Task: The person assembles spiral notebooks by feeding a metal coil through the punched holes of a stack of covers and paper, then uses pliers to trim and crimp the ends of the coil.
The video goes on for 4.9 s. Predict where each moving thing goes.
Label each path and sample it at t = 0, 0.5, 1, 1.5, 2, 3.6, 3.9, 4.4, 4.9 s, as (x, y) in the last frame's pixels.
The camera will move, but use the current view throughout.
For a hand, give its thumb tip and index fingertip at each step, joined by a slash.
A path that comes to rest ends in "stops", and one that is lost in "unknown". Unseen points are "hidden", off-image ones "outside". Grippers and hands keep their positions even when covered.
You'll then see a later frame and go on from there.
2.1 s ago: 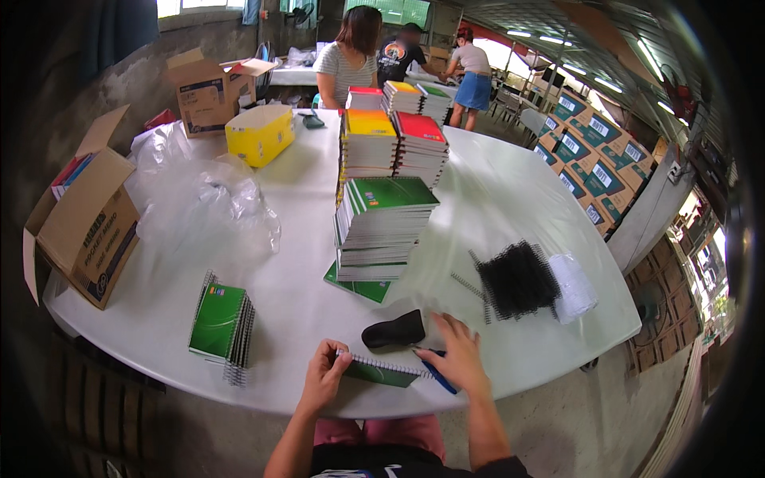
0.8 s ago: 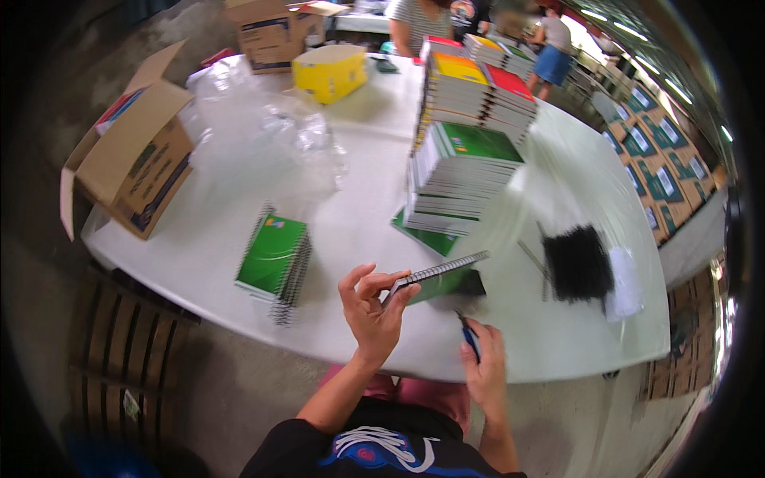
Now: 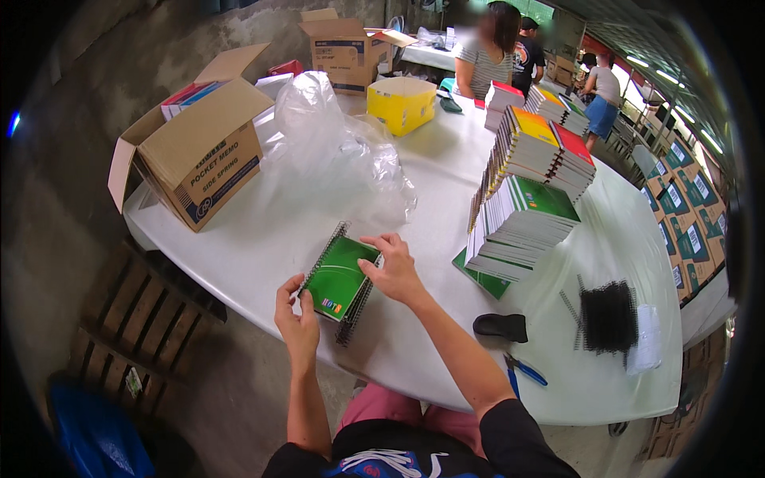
black rubber pad: (501, 326) (501, 326) (501, 326) (501, 326) (501, 326) (501, 326) (501, 326) (537, 339) (493, 377)
green notebook: (546, 200) (546, 200) (533, 198) (562, 195) (454, 348) (453, 347) (449, 348) stops
black spiral coil: (570, 306) (570, 306) (570, 306) (570, 306) (570, 306) (509, 360) (502, 371) (508, 377) (503, 380)
left hand: (303, 289)/(299, 276) (296, 277)/(296, 270) (307, 291)/(283, 271) (418, 309)/(391, 284) (472, 362)/(480, 353) (488, 364)/(474, 344) (484, 363)/(469, 344) (484, 368)/(465, 348) (479, 371)/(461, 349)
right hand: (367, 253)/(370, 235) (358, 245)/(362, 224) (556, 211)/(564, 207) (575, 224)/(580, 208) (521, 353)/(533, 325) (505, 364)/(503, 348) (502, 357)/(493, 346) (514, 352)/(509, 344) (498, 359)/(494, 349)

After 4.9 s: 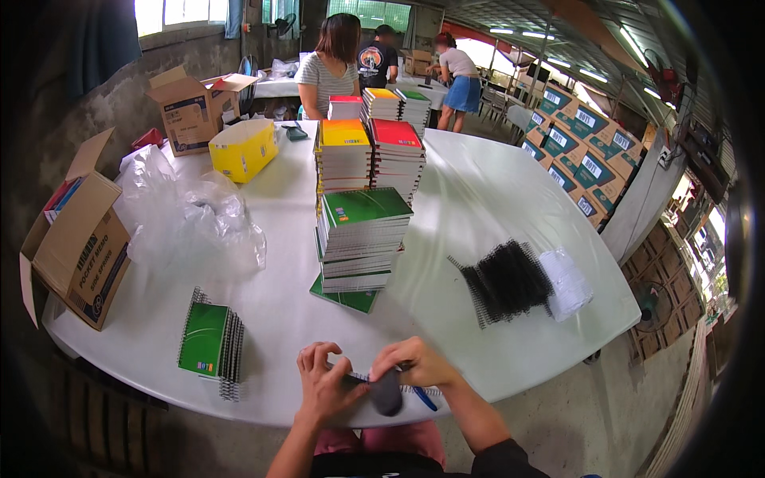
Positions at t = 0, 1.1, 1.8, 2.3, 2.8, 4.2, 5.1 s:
blue-handled pliers: (423, 397) (423, 397) (415, 381) (367, 372) (375, 380) (403, 379) (403, 379)
black rubber pad: (386, 390) (336, 361) (421, 319) stops
green notebook: (343, 376) (352, 377) (354, 350) (349, 335) (325, 335) (212, 336) (206, 333)
green notebook: (366, 204) (366, 204) (366, 204) (366, 204) (366, 204) (366, 204) (363, 266)
black spiral coil: (404, 387) (370, 380) (356, 344) (357, 333) (324, 330) (195, 323) (189, 325)
left hand: (375, 386)/(346, 372) (364, 382)/(314, 349) (344, 356)/(318, 326) (354, 353)/(316, 317) (320, 347)/(279, 330) (196, 351)/(187, 339) (285, 361)/(248, 339)
right hand: (389, 369)/(377, 363) (352, 357)/(336, 348) (422, 389)/(431, 357) (373, 391)/(379, 360) (385, 394)/(388, 367) (225, 327)/(226, 300) (374, 273)/(398, 244)

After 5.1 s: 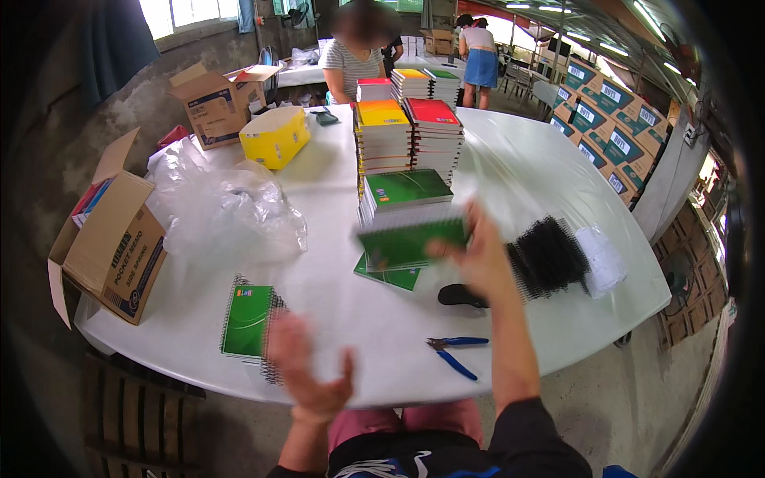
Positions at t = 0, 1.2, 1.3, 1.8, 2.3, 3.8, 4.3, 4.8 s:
black rubber pad: (461, 295) (461, 295) (461, 295) (461, 295) (461, 295) (427, 347) (414, 328) (412, 337)
green notebook: (412, 243) (388, 354) (392, 352) (383, 351) (384, 348) (383, 353) (385, 353) (395, 350)
black spiral coil: hidden hidden hidden (445, 337) (443, 342) (447, 365) (418, 357) (402, 349)
left hand: (338, 341)/(301, 319) (428, 356)/(410, 347) (431, 354)/(412, 345) (424, 350)/(400, 347) (423, 348)/(401, 344) (418, 364)/(393, 351) (410, 362)/(378, 345) (407, 358)/(358, 330)
right hand: (424, 249)/(446, 219) (541, 255)/(535, 238) (543, 258)/(536, 240) (438, 338)/(430, 331) (436, 351)/(431, 340) (445, 349)/(431, 342) (427, 333)/(411, 328) (405, 335)/(389, 328)

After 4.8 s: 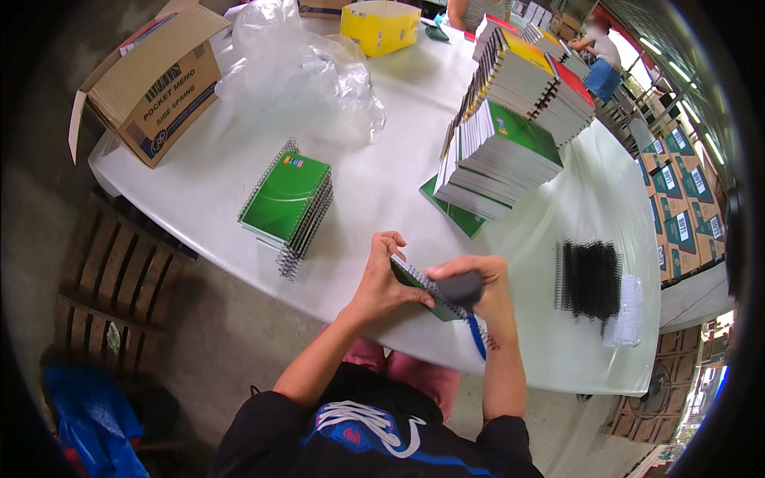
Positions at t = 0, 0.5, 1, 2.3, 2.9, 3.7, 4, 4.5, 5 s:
blue-handled pliers: (476, 335) (476, 335) (479, 330) (439, 326) (501, 321) stops
black rubber pad: (459, 287) (423, 268) (503, 266) stops
green notebook: (424, 290) (429, 299) (440, 299) (455, 258) (388, 251) (283, 191) stops
green notebook: (525, 133) (525, 133) (525, 133) (525, 133) (525, 133) (525, 133) (520, 138) (428, 262) (419, 271)
black spiral coil: (435, 293) (439, 298) (451, 286) (465, 251) (401, 223) (268, 173) stops
black spiral coil: (558, 275) (558, 275) (558, 275) (558, 275) (558, 275) (558, 275) (558, 275) (558, 275) (558, 250)
left hand: (434, 305)/(397, 252) (437, 309)/(402, 254) (419, 268)/(408, 234) (420, 277)/(415, 234) (341, 250)/(293, 210) (229, 212)/(225, 198) (281, 212)/(256, 188) (447, 281)/(452, 256) (457, 295)/(438, 275)
right hand: (445, 279)/(434, 266) (437, 271)/(426, 259) (473, 334)/(491, 312) (445, 333)/(440, 302) (425, 262)/(443, 223) (419, 145)/(449, 107) (552, 146)/(554, 157) (453, 287)/(466, 280) (548, 257)/(558, 240)

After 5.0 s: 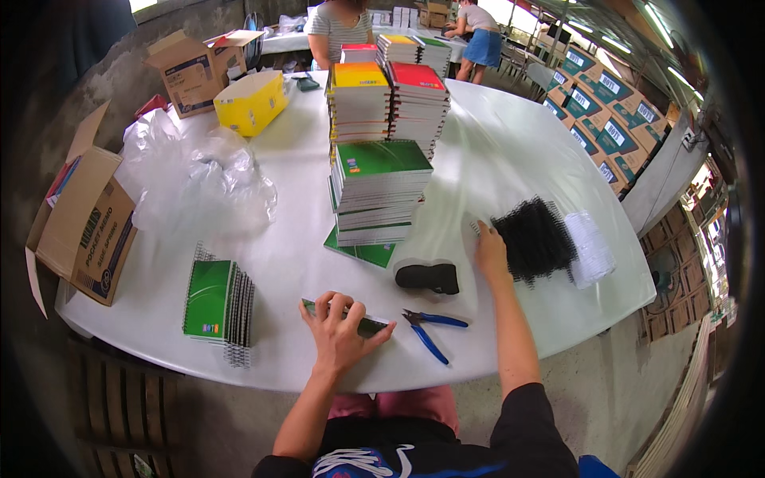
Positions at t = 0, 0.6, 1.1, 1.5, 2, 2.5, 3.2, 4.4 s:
black rubber pad: (427, 277) (427, 277) (427, 277) (427, 277) (416, 266) (389, 305) (375, 297) (427, 273)
green notebook: (347, 319) (344, 319) (343, 319) (337, 320) (343, 318) (343, 319) (349, 319) (343, 298)
black spiral coil: (478, 232) (401, 315) (401, 321) (390, 319) (415, 331) (414, 336) (386, 321) (347, 294)
left hand: (388, 325)/(360, 317) (385, 325)/(361, 316) (385, 324)/(359, 315) (377, 327)/(353, 317) (380, 331)/(353, 314) (377, 333)/(351, 320) (369, 328)/(326, 302) (336, 310)/(308, 290)
right hand: (475, 242)/(477, 222) (395, 317)/(386, 309) (394, 327)/(385, 315) (388, 325)/(383, 311) (431, 278)/(421, 258) (399, 311)/(385, 303) (381, 310)/(366, 300) (424, 340)/(435, 310)

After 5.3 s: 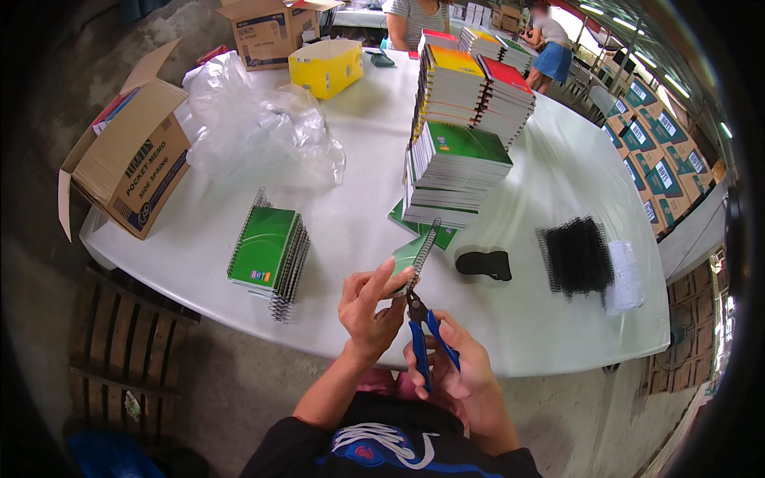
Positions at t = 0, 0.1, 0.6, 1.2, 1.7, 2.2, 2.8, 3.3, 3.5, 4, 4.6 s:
blue-handled pliers: (427, 335) (414, 322) (481, 318) stops
green notebook: (412, 261) (402, 266) (346, 267) (267, 211) (268, 244) stops
green notebook: (469, 142) (469, 142) (469, 142) (469, 142) (469, 142) (462, 145) (423, 290) (408, 302) stops
black spiral coil: (423, 255) (411, 258) (346, 239) (285, 230) (252, 225) (246, 231) stops
black spiral coil: hidden hidden hidden hidden hidden hidden hidden hidden (543, 235) (472, 298) (465, 310)
left hand: (403, 285)/(383, 256) (404, 278)/(357, 247) (290, 274)/(258, 248) (217, 275)/(217, 258) (232, 270)/(241, 251) (218, 274)/(206, 254) (433, 294)/(432, 264) (444, 317)/(416, 296) (445, 315)/(421, 297) stops
right hand: (435, 333)/(419, 311) (429, 333)/(418, 312) (384, 264)/(389, 232) (242, 244)/(207, 231) (280, 199)/(280, 196) (477, 144)/(489, 148) (433, 293)/(453, 285) (529, 256)/(541, 240) (543, 253)/(546, 233) (481, 300)/(471, 287) (463, 306)/(453, 303)

